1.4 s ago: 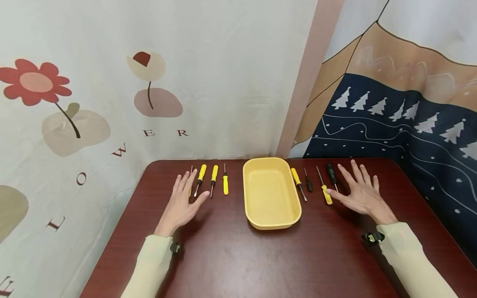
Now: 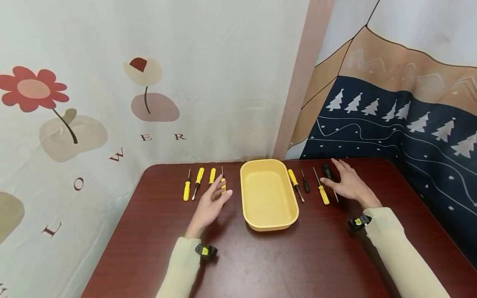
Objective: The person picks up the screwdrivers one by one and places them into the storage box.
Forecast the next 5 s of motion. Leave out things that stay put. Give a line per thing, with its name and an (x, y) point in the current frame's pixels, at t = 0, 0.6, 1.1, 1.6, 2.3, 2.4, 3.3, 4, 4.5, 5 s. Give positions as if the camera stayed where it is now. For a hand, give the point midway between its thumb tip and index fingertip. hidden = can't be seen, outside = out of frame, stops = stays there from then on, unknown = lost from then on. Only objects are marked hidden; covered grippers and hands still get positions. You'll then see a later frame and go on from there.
large black-handled screwdriver: (329, 176) (329, 176) (330, 179) (330, 179) (329, 179) (330, 179) (327, 177) (325, 174) (320, 172) (315, 169)
left hand: (220, 183) (231, 187) (234, 193) (238, 195) stops
right hand: (322, 169) (323, 167) (323, 170) (323, 171) (322, 171) (322, 171) (320, 169) (317, 165) (313, 163) (308, 161)

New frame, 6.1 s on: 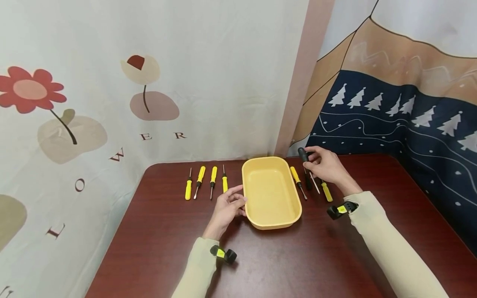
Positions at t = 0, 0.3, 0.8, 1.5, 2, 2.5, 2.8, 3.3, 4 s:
large black-handled screwdriver: (308, 166) (304, 166) (295, 168) (283, 171) (276, 175) (270, 179) (266, 180) (262, 182) (256, 187)
right hand: (299, 157) (294, 157) (286, 159) (274, 162) (266, 166) (259, 170) (256, 172) (252, 174) (246, 178)

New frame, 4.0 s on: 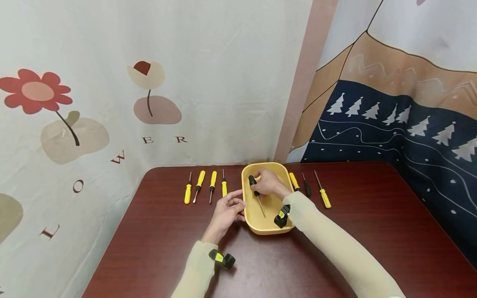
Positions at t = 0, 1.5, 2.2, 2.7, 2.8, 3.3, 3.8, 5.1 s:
right hand: (246, 183) (243, 190) (243, 184) (242, 182) (242, 183) (242, 185) (250, 180) (286, 168)

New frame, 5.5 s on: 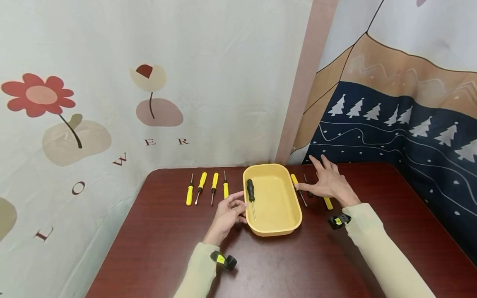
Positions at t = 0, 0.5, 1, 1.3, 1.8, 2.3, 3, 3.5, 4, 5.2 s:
long yellow-handled screwdriver: (326, 199) (326, 199) (326, 199) (326, 199) (323, 191) (323, 192) (320, 188) (315, 185) (309, 181) (292, 180)
right hand: (298, 170) (308, 175) (313, 182) (316, 186) (317, 190) (318, 191) (315, 188) (310, 183) (304, 179) (287, 179)

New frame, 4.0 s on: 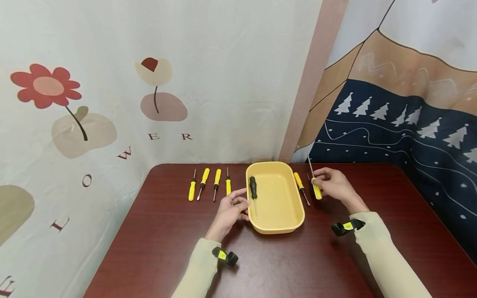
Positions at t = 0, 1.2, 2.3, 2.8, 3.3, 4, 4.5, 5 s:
long yellow-handled screwdriver: (315, 180) (298, 179) (281, 185) (274, 188) (270, 190) (266, 194) (262, 197) (260, 200)
right hand: (307, 178) (291, 177) (274, 183) (267, 186) (262, 190) (258, 194) (256, 200) (254, 201)

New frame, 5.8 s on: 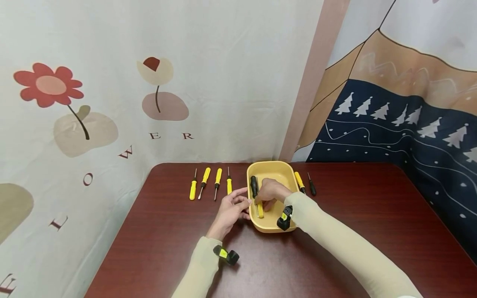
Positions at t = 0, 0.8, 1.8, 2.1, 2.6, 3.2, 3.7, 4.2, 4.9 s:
right hand: (251, 200) (255, 198) (260, 183) (265, 177) (276, 173) (293, 169) (304, 168) (305, 174) (305, 182)

